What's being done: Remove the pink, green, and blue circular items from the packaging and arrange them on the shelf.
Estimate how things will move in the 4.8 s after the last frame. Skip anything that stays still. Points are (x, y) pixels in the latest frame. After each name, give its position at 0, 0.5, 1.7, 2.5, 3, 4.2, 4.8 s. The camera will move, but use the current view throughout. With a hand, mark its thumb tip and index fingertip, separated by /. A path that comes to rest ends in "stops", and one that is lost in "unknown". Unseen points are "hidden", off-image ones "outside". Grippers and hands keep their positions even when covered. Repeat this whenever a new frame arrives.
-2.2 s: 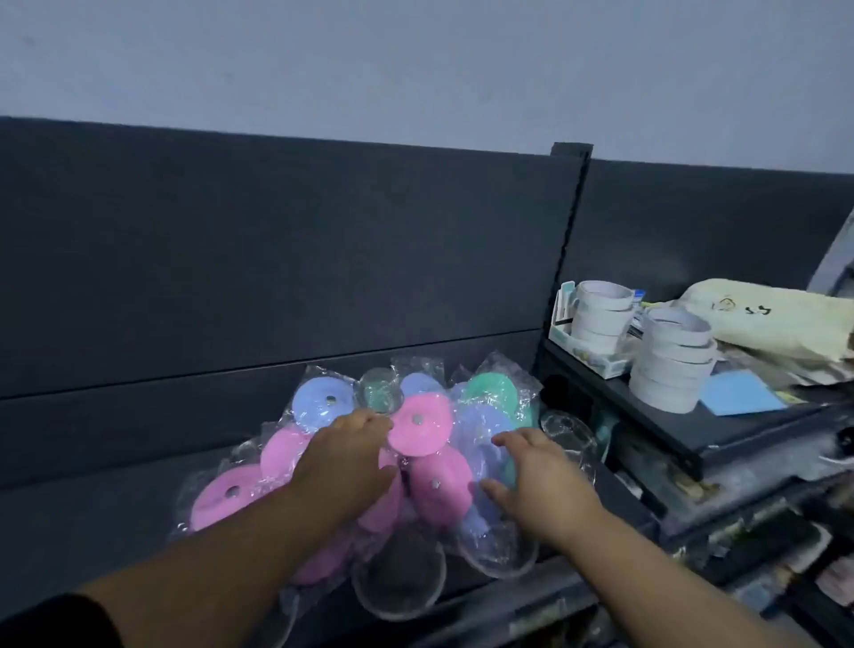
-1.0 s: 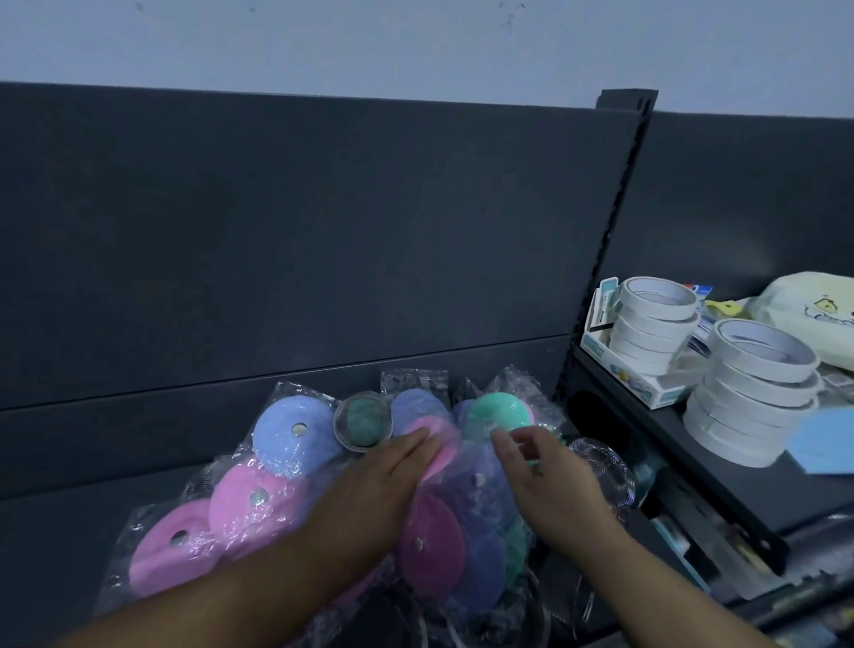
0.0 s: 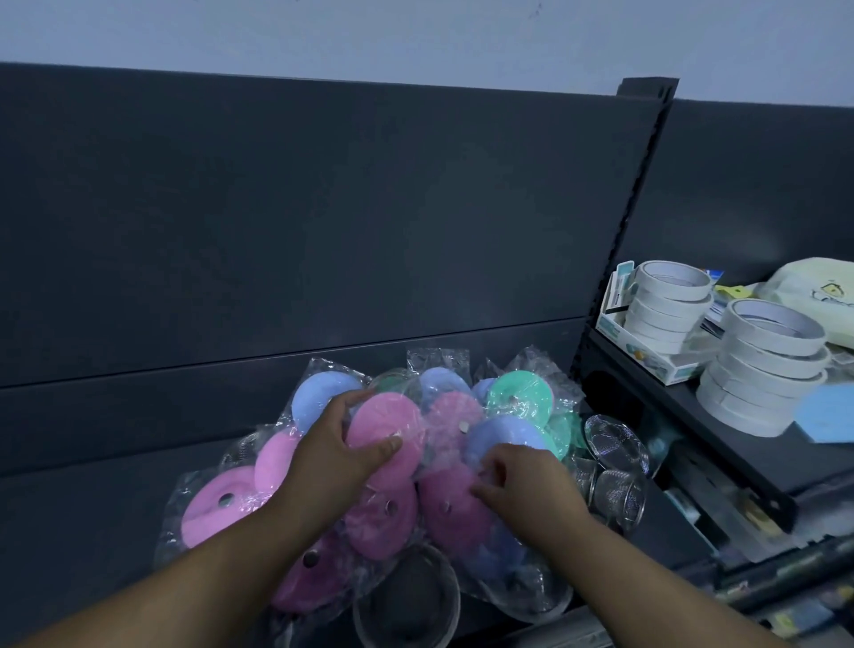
pink disc in clear wrapper: (386, 438) (390, 414) (364, 401) outside hidden outside outside
pink disc in clear wrapper: (454, 508) (461, 411) (409, 417) (88, 542) hidden outside outside
blue disc in clear wrapper: (507, 444) hidden (518, 357) (209, 407) outside outside outside
green disc in clear wrapper: (520, 398) (520, 398) hidden (186, 510) outside outside outside
left hand: (399, 436)/(376, 386) (387, 407)/(380, 378) (387, 412)/(364, 381) (20, 585)/outside unknown
right hand: (465, 486)/(484, 484) (500, 400)/(501, 404) (548, 351)/(556, 335) (233, 414)/(242, 389) outside outside outside

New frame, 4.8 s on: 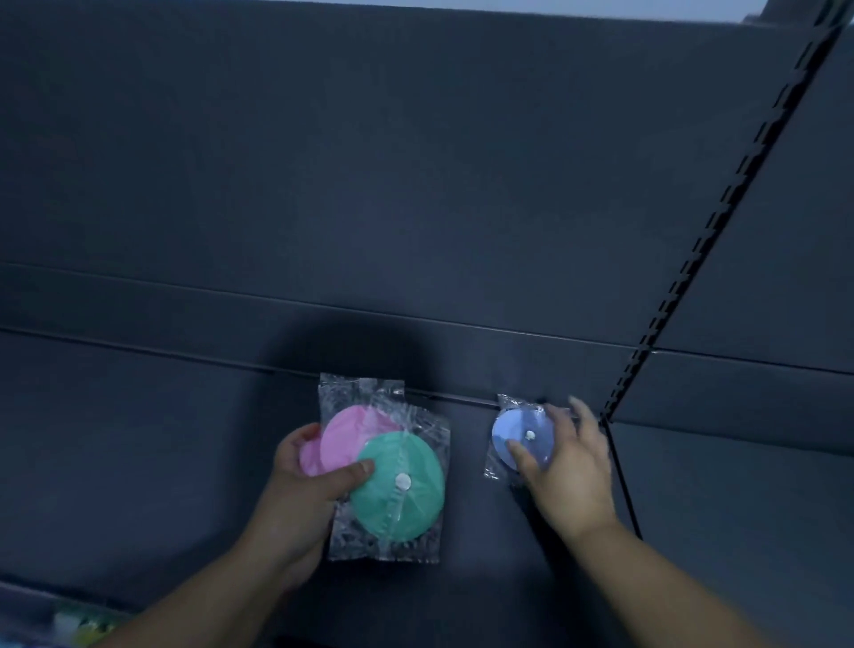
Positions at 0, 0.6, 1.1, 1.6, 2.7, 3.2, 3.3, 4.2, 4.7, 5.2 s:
pink disc in clear wrapper: (314, 457) (274, 442) (219, 449) (215, 453) (251, 449) (189, 441) (182, 442) (225, 443) stops
pink disc in clear wrapper: (358, 437) (328, 437) (281, 445) (277, 454) (367, 478) (281, 416) (272, 408) (257, 394) stops
green disc in clear wrapper: (396, 485) (435, 476) (406, 433) (391, 425) stops
left hand: (371, 468)/(329, 423) (307, 427)/(283, 411) (253, 432)/(226, 413) (250, 441)/(226, 416) (231, 440)/(212, 425) (143, 451)/(145, 439) (135, 450)/(138, 436) (250, 574)/(252, 491) outside outside
right hand: (506, 444)/(540, 411) (427, 504)/(447, 465) (396, 473)/(432, 406) (376, 459)/(404, 429) (386, 481)/(376, 485) (292, 423)/(280, 419) (276, 422)/(282, 402) (354, 569)/(379, 533) unknown

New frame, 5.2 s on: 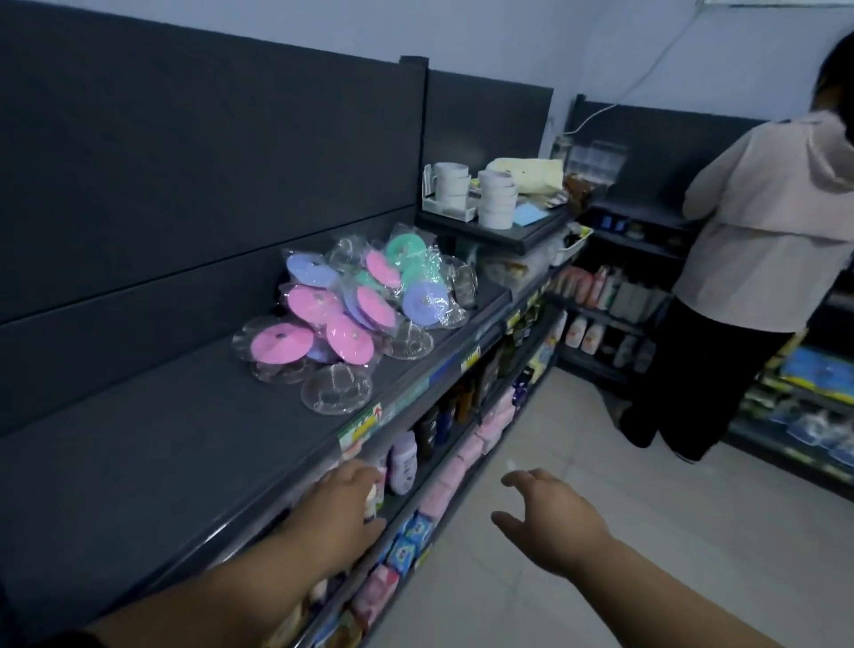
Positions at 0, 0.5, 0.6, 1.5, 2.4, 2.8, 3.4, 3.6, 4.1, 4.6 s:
blue disc in clear wrapper: (426, 302) (426, 302) (426, 302) (417, 266) (390, 195) (339, 261) outside outside outside outside
green disc in clear wrapper: (406, 250) (406, 250) (406, 250) (406, 250) (376, 169) (313, 274) outside outside outside outside
pink disc in clear wrapper: (375, 307) (375, 307) (375, 307) (396, 308) (369, 271) (323, 298) outside outside outside outside
blue disc in clear wrapper: (355, 305) (355, 305) (355, 305) (365, 296) (340, 256) (286, 287) outside hidden hidden outside
left hand: (388, 513)/(385, 472) (380, 327)/(364, 304) (380, 319)/(357, 292) (390, 297)/(363, 278) (362, 263)/(336, 243) (315, 277)/(279, 272) outside outside unknown
right hand: (490, 508)/(499, 472) (443, 336)/(446, 321) (437, 320)/(437, 304) (420, 252)/(422, 250) (402, 180)/(406, 176) (352, 243)/(341, 244) outside outside outside outside

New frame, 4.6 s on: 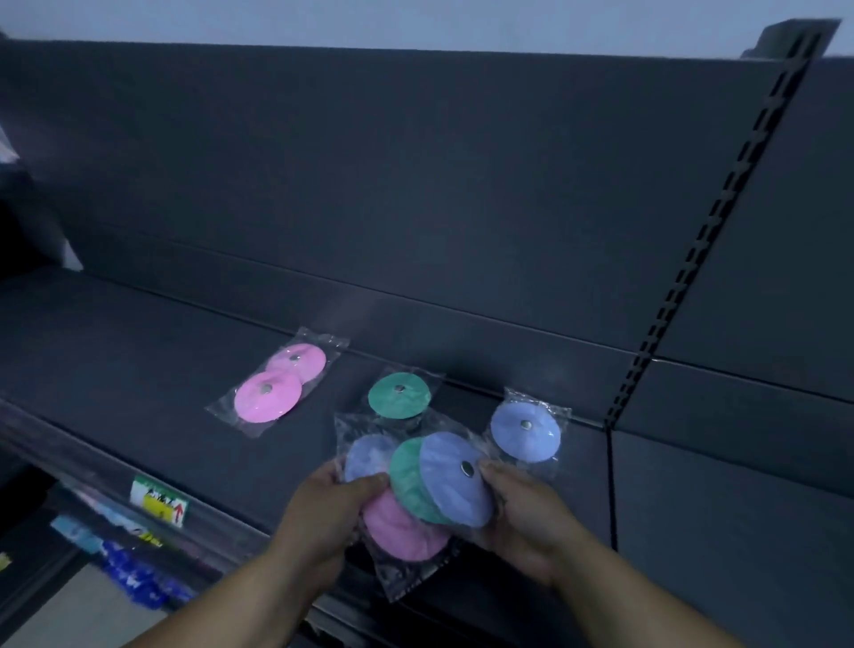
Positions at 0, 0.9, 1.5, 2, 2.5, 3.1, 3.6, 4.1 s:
blue disc in clear wrapper: (456, 477) (515, 468) (528, 477) stops
green disc in clear wrapper: (416, 478) (375, 435) (388, 425) (360, 436) stops
pink disc in clear wrapper: (403, 525) (364, 486) (348, 459) (326, 445) (335, 446) (338, 419) (329, 385) (320, 385)
blue disc in clear wrapper: (370, 460) (326, 410) (284, 394) (249, 380) (240, 380) (183, 395) (160, 352) (141, 335)
left hand: (390, 480)/(386, 464) (333, 425)/(334, 410) (286, 408)/(289, 392) (249, 391)/(249, 373) (234, 390)/(237, 377) (161, 385)/(169, 381) (141, 347)/(146, 339) (124, 328)/(126, 324)
right hand: (477, 464)/(453, 466) (467, 466)/(487, 441) (396, 432)/(399, 429) (338, 447)/(368, 401) (291, 397)/(315, 389) (268, 401)/(271, 404) (242, 358)/(249, 355) (193, 348)/(227, 344)

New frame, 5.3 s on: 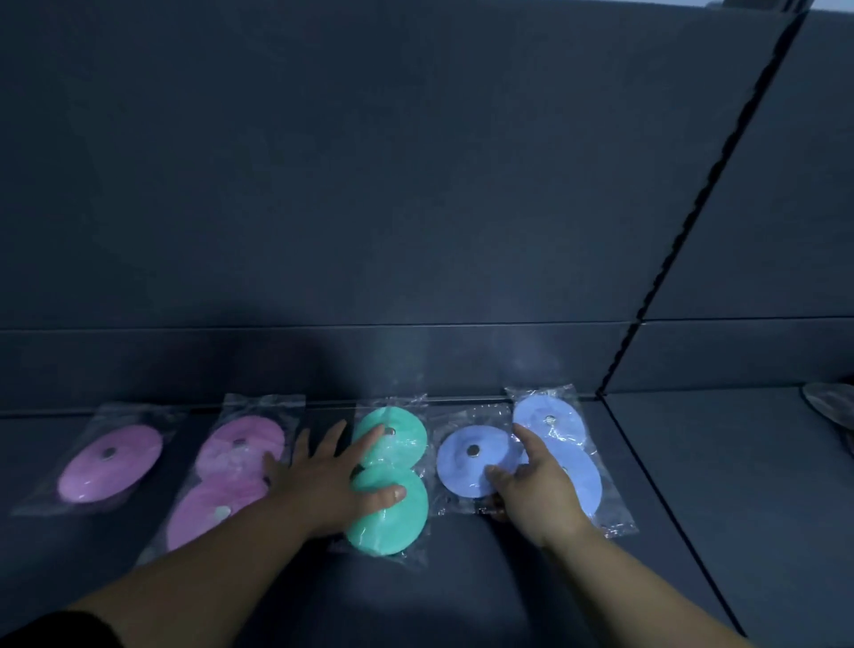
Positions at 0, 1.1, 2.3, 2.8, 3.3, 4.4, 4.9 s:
pink disc in clear wrapper: (213, 514) (137, 555) (45, 538) stops
pink disc in clear wrapper: (242, 448) (155, 447) (88, 459) stops
green disc in clear wrapper: (387, 509) (307, 495) (227, 513) stops
blue disc in clear wrapper: (478, 460) (423, 444) stops
left hand: (403, 494)/(380, 422) (228, 490)/(219, 428) (247, 539)/(285, 471) outside outside outside outside
right hand: (489, 468)/(512, 425) (306, 500)/(343, 421) (353, 510)/(376, 478) outside outside outside outside

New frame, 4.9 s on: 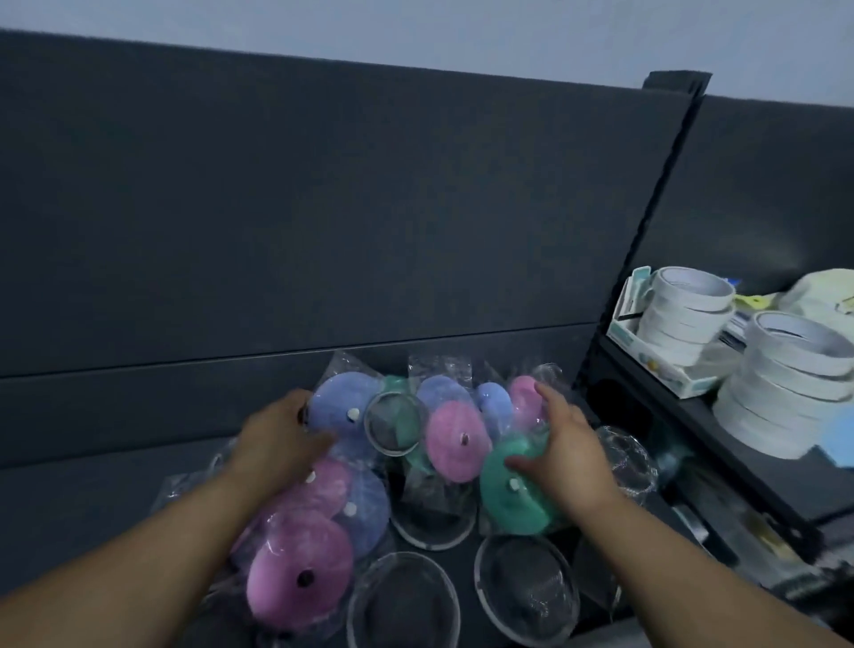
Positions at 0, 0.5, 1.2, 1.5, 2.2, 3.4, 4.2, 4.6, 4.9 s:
blue disc in clear wrapper: (346, 409) (352, 377) (397, 407) (391, 413) hidden hidden hidden hidden hidden
pink disc in clear wrapper: (526, 401) (510, 382) (442, 387) (427, 411) (205, 485) hidden outside outside outside
green disc in clear wrapper: hidden hidden (463, 431) (457, 446) (230, 566) hidden outside outside outside
green disc in clear wrapper: (518, 486) (523, 443) (497, 416) (488, 427) (291, 503) outside outside outside outside
left hand: (332, 430)/(323, 419) (333, 385)/(331, 382) (383, 418)/(385, 414) (381, 416)/(393, 401) (212, 541)/(196, 482) unknown
right hand: (506, 461)/(534, 382) (532, 383)/(543, 357) (516, 378)/(529, 352) (498, 394)/(506, 370) (290, 457)/(295, 440) outside outside outside outside

